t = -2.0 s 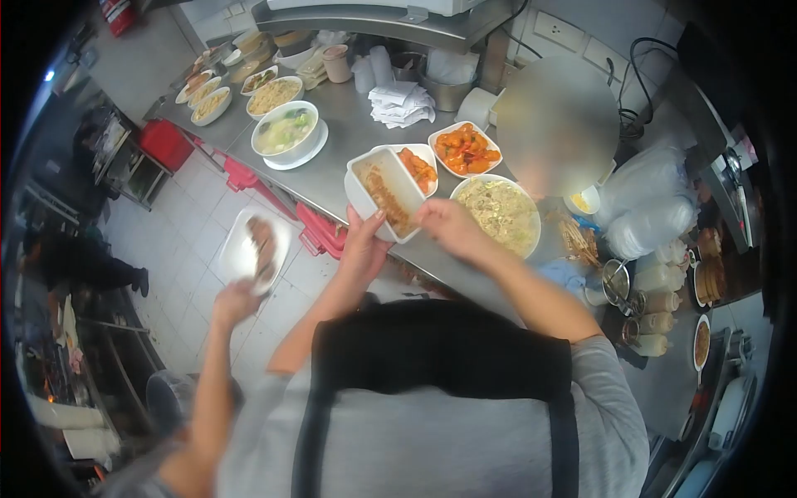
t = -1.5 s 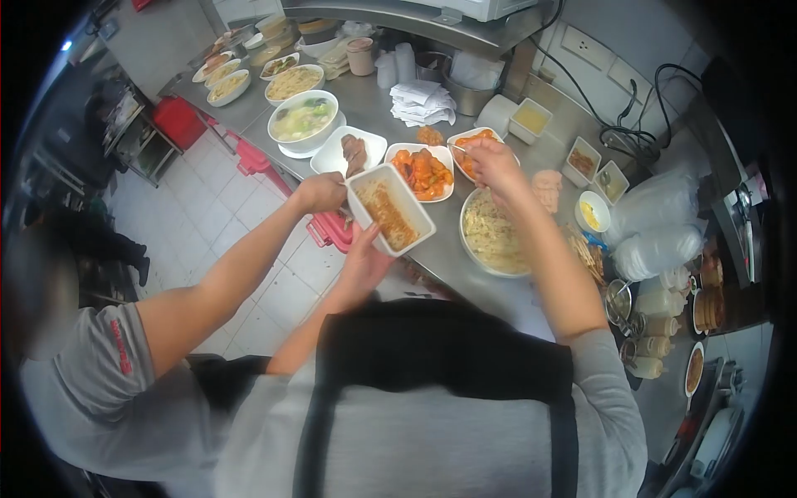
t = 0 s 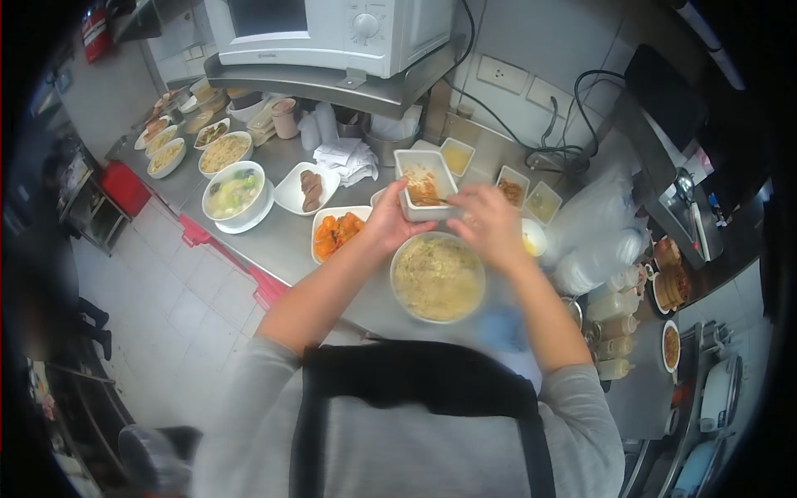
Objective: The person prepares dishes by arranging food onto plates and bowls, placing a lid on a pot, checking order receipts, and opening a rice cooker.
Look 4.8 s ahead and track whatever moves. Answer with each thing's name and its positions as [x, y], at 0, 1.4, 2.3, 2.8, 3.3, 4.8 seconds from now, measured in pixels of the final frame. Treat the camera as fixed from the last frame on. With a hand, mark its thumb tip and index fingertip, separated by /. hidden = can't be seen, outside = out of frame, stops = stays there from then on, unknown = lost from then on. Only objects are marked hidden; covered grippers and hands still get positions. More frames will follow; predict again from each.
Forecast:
white rectangular tub of fried garnish: [425, 182] [517, 191] stops
white square plate of sliced meat: [306, 188] [321, 170] [397, 323] [411, 378] [607, 431] [650, 332]
left hand: [403, 179]/[424, 184] [288, 198]/[295, 193] [351, 289]/[355, 285] [442, 332]/[436, 331] [519, 338]/[511, 340] [521, 341]/[517, 333]
right hand: [460, 214]/[462, 197] [432, 212]/[424, 197] [449, 341]/[439, 306] [470, 405]/[465, 369] [637, 456]/[638, 433] [674, 318]/[673, 315]

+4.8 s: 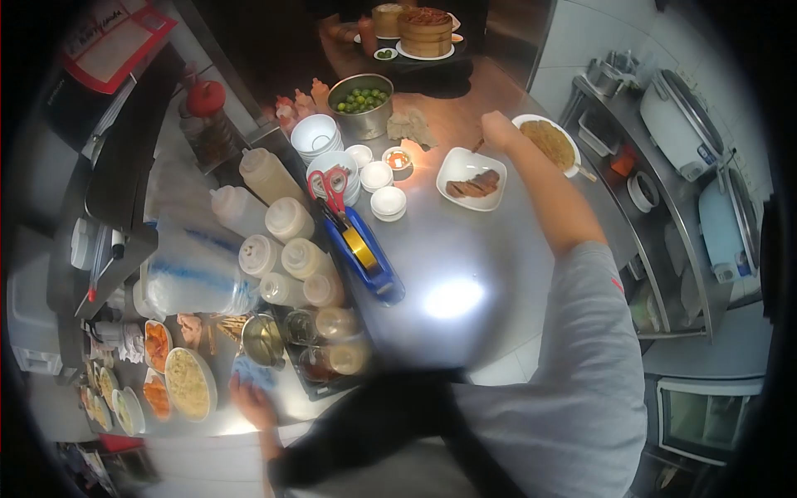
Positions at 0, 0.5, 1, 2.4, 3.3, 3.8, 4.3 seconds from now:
small white sauce dish: [376, 176] [373, 178] [377, 184] [407, 185] stops
squeeze bottle of red sauce: [240, 209] [240, 209] [240, 209] [268, 45] [498, 180] [474, 154] [483, 139]
right hand: [484, 131]/[480, 129] [384, 175]/[378, 166] [387, 197]/[386, 193] [198, 79]/outside [450, 200]/[438, 161] [433, 185]/[435, 174] [446, 175]/[448, 169]

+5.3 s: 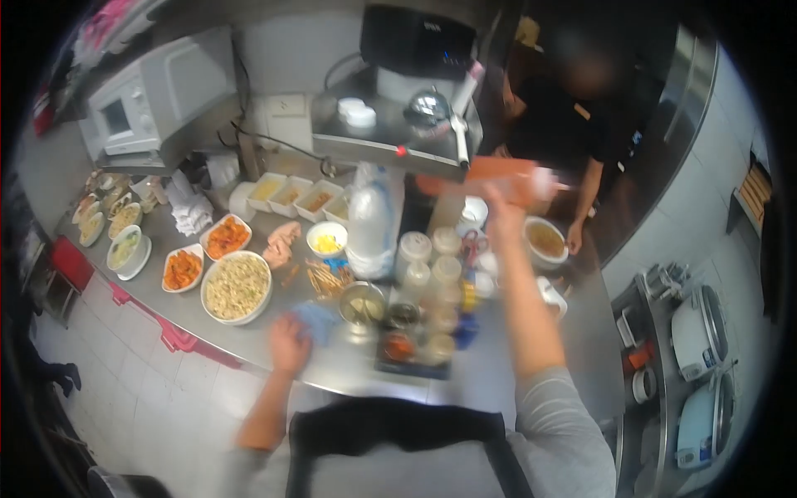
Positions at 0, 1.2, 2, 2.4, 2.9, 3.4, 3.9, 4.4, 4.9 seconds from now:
white paper order receipt: hidden hidden outside outside outside outside outside outside [108, 169]
left hand: [307, 337]/[305, 328] [197, 295]/[194, 267] [191, 207]/[186, 203] [148, 226]/[137, 209] [201, 397]/[190, 390] [217, 411]/[209, 405] [210, 413]/[205, 411] [214, 409]/[209, 404] [159, 362]/[146, 343]
right hand: [490, 193]/[508, 178] [227, 182]/[230, 147] [258, 309]/[257, 289] [233, 296]/[228, 278] outside outside outside outside [106, 171]/[95, 162]

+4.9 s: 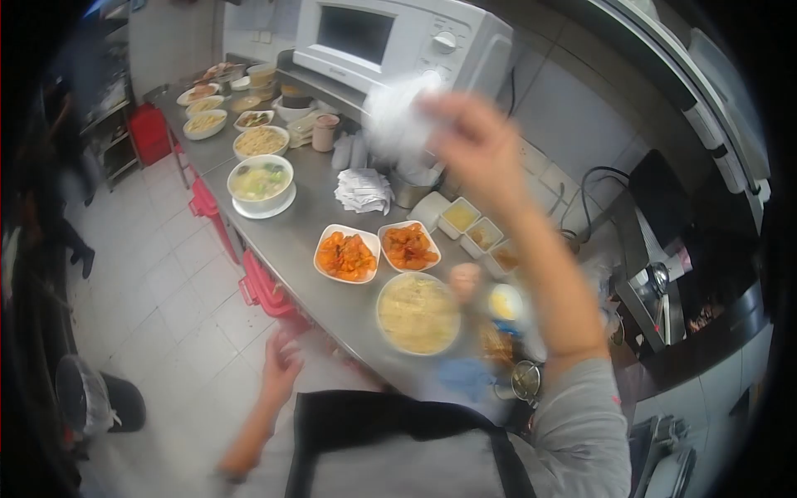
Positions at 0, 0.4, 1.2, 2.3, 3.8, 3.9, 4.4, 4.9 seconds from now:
white paper order receipt: [401, 117] [350, 209] hidden hidden hidden hidden hidden hidden
left hand: [298, 364]/[284, 333] [341, 209]/[344, 195] [337, 173]/[361, 162] [605, 38]/[629, 27] outside outside outside [299, 257]/[303, 247]
right hand: [443, 140]/[429, 106] [394, 317]/[397, 291] [459, 2]/outside [685, 102]/[673, 63] [659, 417]/[668, 416] [657, 412]/[666, 411] [642, 394]/[655, 386] [577, 351]/[594, 328]

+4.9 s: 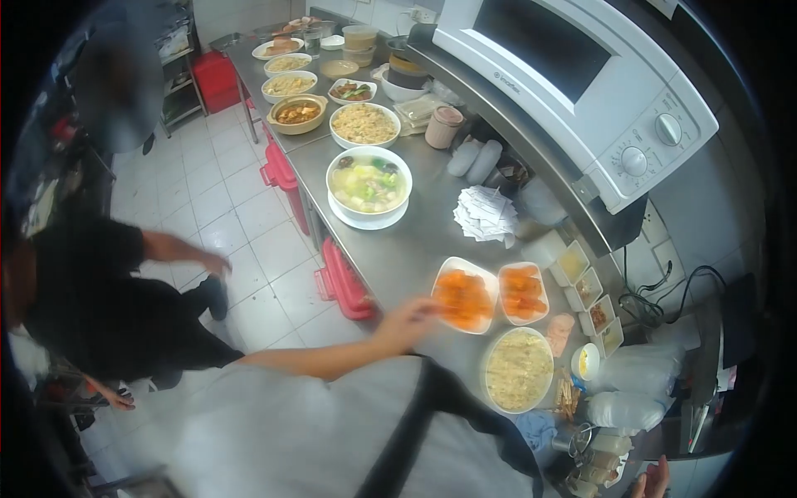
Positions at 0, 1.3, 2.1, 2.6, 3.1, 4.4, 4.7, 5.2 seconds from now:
white soup bowl on a saucer: [369, 184] [390, 190] [408, 177] stops
blue cloth: [537, 428] [543, 425] [545, 432] [600, 490] [425, 337] hidden hidden [397, 276]
clay pot of tofu stew: [298, 113] [298, 113] [298, 113] [299, 113] [312, 183] [350, 243] [355, 245] [352, 239]
left hand: [431, 320]/[437, 306] [370, 223]/[355, 212] [346, 173]/[342, 170] [297, 124]/[283, 127] [291, 198]/[287, 189] [345, 214]/[360, 212] [342, 217]/[356, 212] [327, 219]/[338, 211]
right hand: [644, 479]/[661, 463] [536, 433]/[548, 430] [548, 446]/[550, 449] outside [424, 323]/[431, 318] [370, 222]/[366, 217] [391, 239]/[391, 237] [405, 250]/[397, 245]

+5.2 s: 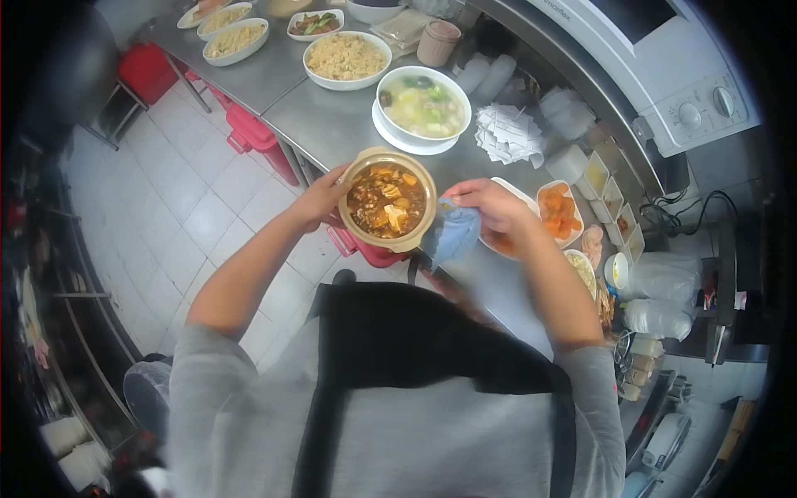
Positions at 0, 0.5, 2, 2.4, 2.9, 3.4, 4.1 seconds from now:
blue cloth: [452, 232] [435, 192] [443, 181] [443, 181] [443, 181] hidden hidden
clay pot of tofu stew: [387, 200] [321, 145] [334, 150] [281, 98] [272, 78] [284, 105] [284, 105]
beige clay pot lid: [289, 4] [289, 4] [289, 4] [289, 4] [289, 4] outside [243, 38]
left hand: [350, 185]/[355, 169] [286, 151]/[281, 142] [298, 163]/[286, 140] [254, 113]/[244, 99] [238, 72]/[230, 68] [221, 96]/[214, 81] [217, 37]/[221, 34]
right hand: [455, 201]/[443, 197] [455, 188]/[455, 173] [390, 201]/[394, 186] [395, 190]/[388, 173] [295, 15]/[294, 10] [285, 10]/[285, 10] [241, 30]/[264, 14]

